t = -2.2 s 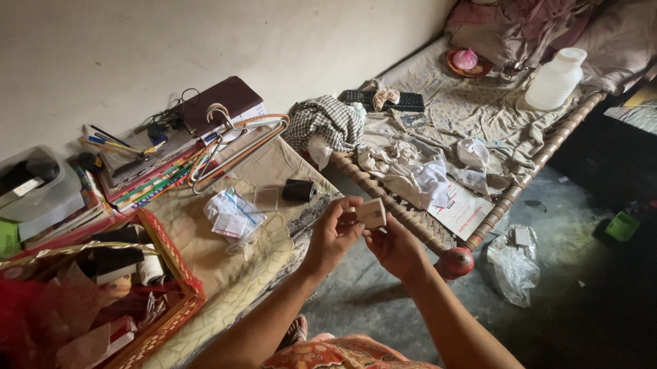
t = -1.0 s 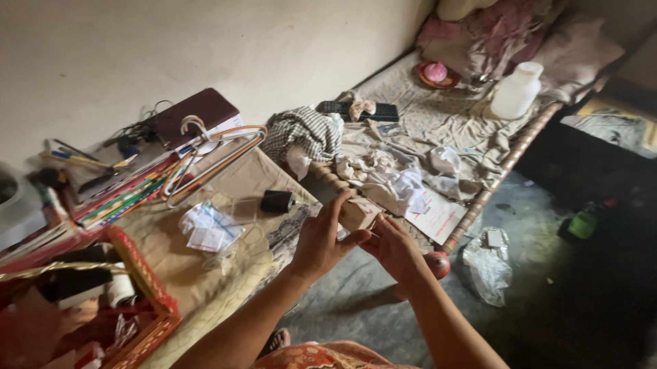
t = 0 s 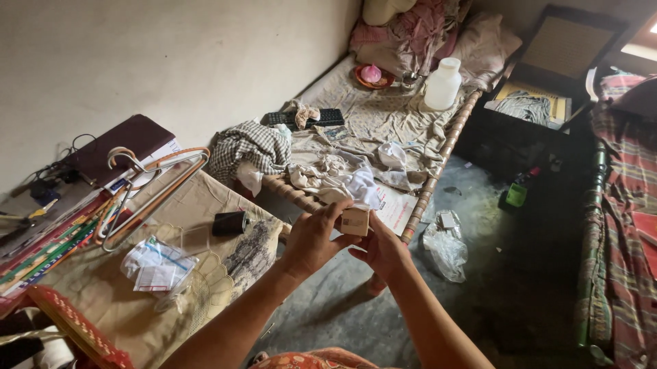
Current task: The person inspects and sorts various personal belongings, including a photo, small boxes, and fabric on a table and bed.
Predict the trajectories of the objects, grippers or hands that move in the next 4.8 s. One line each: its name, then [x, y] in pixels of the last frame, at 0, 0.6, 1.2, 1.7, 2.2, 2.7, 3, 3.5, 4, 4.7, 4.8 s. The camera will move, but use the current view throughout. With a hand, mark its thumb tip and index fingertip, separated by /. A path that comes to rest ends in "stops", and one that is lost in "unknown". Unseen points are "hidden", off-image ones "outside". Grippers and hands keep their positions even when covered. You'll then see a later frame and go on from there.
small white and red box: [355, 220] [336, 221] [321, 223] [321, 223] [322, 224] [323, 226] [323, 225] [323, 228] [323, 219] stops
left hand: [357, 239]/[350, 201] [339, 239]/[331, 201] [326, 242]/[312, 204] [325, 242]/[312, 205] [326, 242]/[312, 205] [326, 243]/[313, 206] [327, 244]/[314, 206] [322, 246]/[315, 208] [316, 248]/[306, 209] [319, 242]/[303, 209] [319, 243]/[301, 208]
right hand: [375, 213]/[358, 216] [352, 211]/[334, 216] [336, 214]/[318, 218] [336, 213]/[315, 218] [338, 215]/[316, 220] [337, 217]/[318, 221] [337, 217]/[319, 221] [339, 214]/[318, 221] [338, 215]/[327, 202] [341, 221]/[333, 193] [342, 221]/[334, 192]

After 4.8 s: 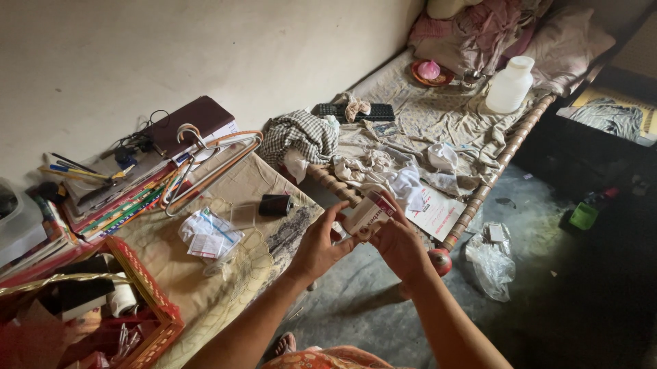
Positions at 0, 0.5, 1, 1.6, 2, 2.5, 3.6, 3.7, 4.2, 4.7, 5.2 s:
left hand: [360, 240]/[346, 202] [361, 246]/[353, 203] [356, 241]/[343, 200] [352, 239]/[343, 199] [351, 238]/[343, 199] [354, 239]/[343, 200] [343, 220]/[345, 213] [343, 220]/[346, 213] [343, 219]/[346, 213] [335, 214]/[343, 215] [327, 209]/[337, 224]
right hand: [386, 221]/[381, 190] [386, 224]/[381, 191] [380, 226]/[383, 192] [365, 237]/[370, 204] [365, 238]/[369, 206] [371, 231]/[379, 202] [386, 217]/[379, 199] [386, 217]/[379, 199] [389, 215]/[380, 201] [393, 214]/[378, 205] [390, 214]/[377, 206]

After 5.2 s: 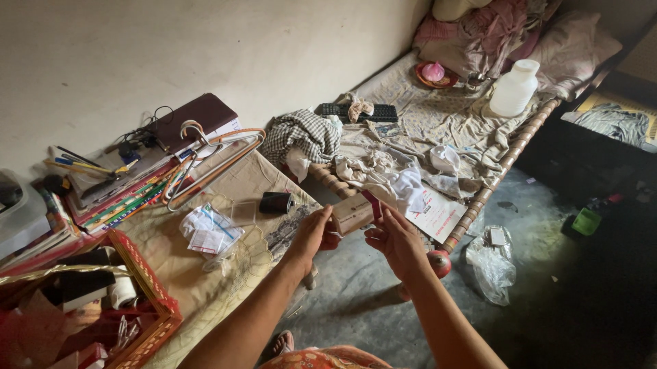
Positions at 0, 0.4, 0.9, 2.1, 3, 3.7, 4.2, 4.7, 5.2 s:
small white and red box: [356, 212] [355, 213] [336, 215] [179, 261] [136, 279] [156, 290] [151, 288] stops
left hand: [326, 206]/[336, 222] [324, 206]/[335, 224] [310, 214]/[320, 222] [178, 279]/[185, 270] [98, 288]/[112, 276] [119, 277]/[130, 273] [132, 265]/[142, 256] [190, 240]/[196, 233] [243, 209]/[248, 204]
right hand: [389, 213]/[376, 204] [387, 214]/[376, 205] [369, 211]/[358, 202] [197, 268]/[198, 265] [157, 280]/[150, 261] [171, 278]/[161, 272] [200, 256]/[181, 241] [270, 222]/[262, 208] [315, 202]/[308, 192]

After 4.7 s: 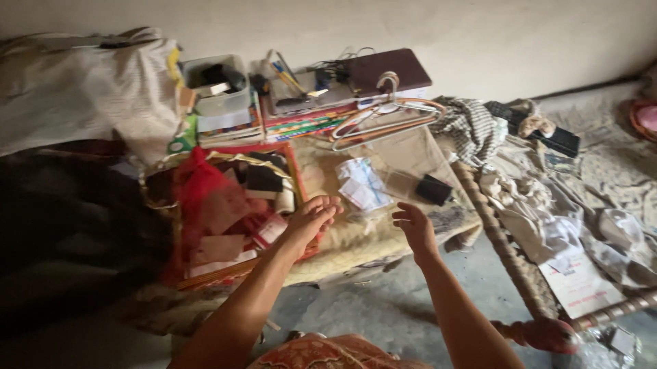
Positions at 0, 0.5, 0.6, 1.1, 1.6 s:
left hand: [333, 209]/[338, 203] [393, 204]/[397, 200] [404, 204]/[407, 199] [443, 198]/[447, 193] [446, 208]/[456, 193]
right hand: [401, 223]/[398, 205] [458, 229]/[454, 213] [468, 230]/[464, 213] [499, 235]/[498, 220] [522, 238]/[524, 223]

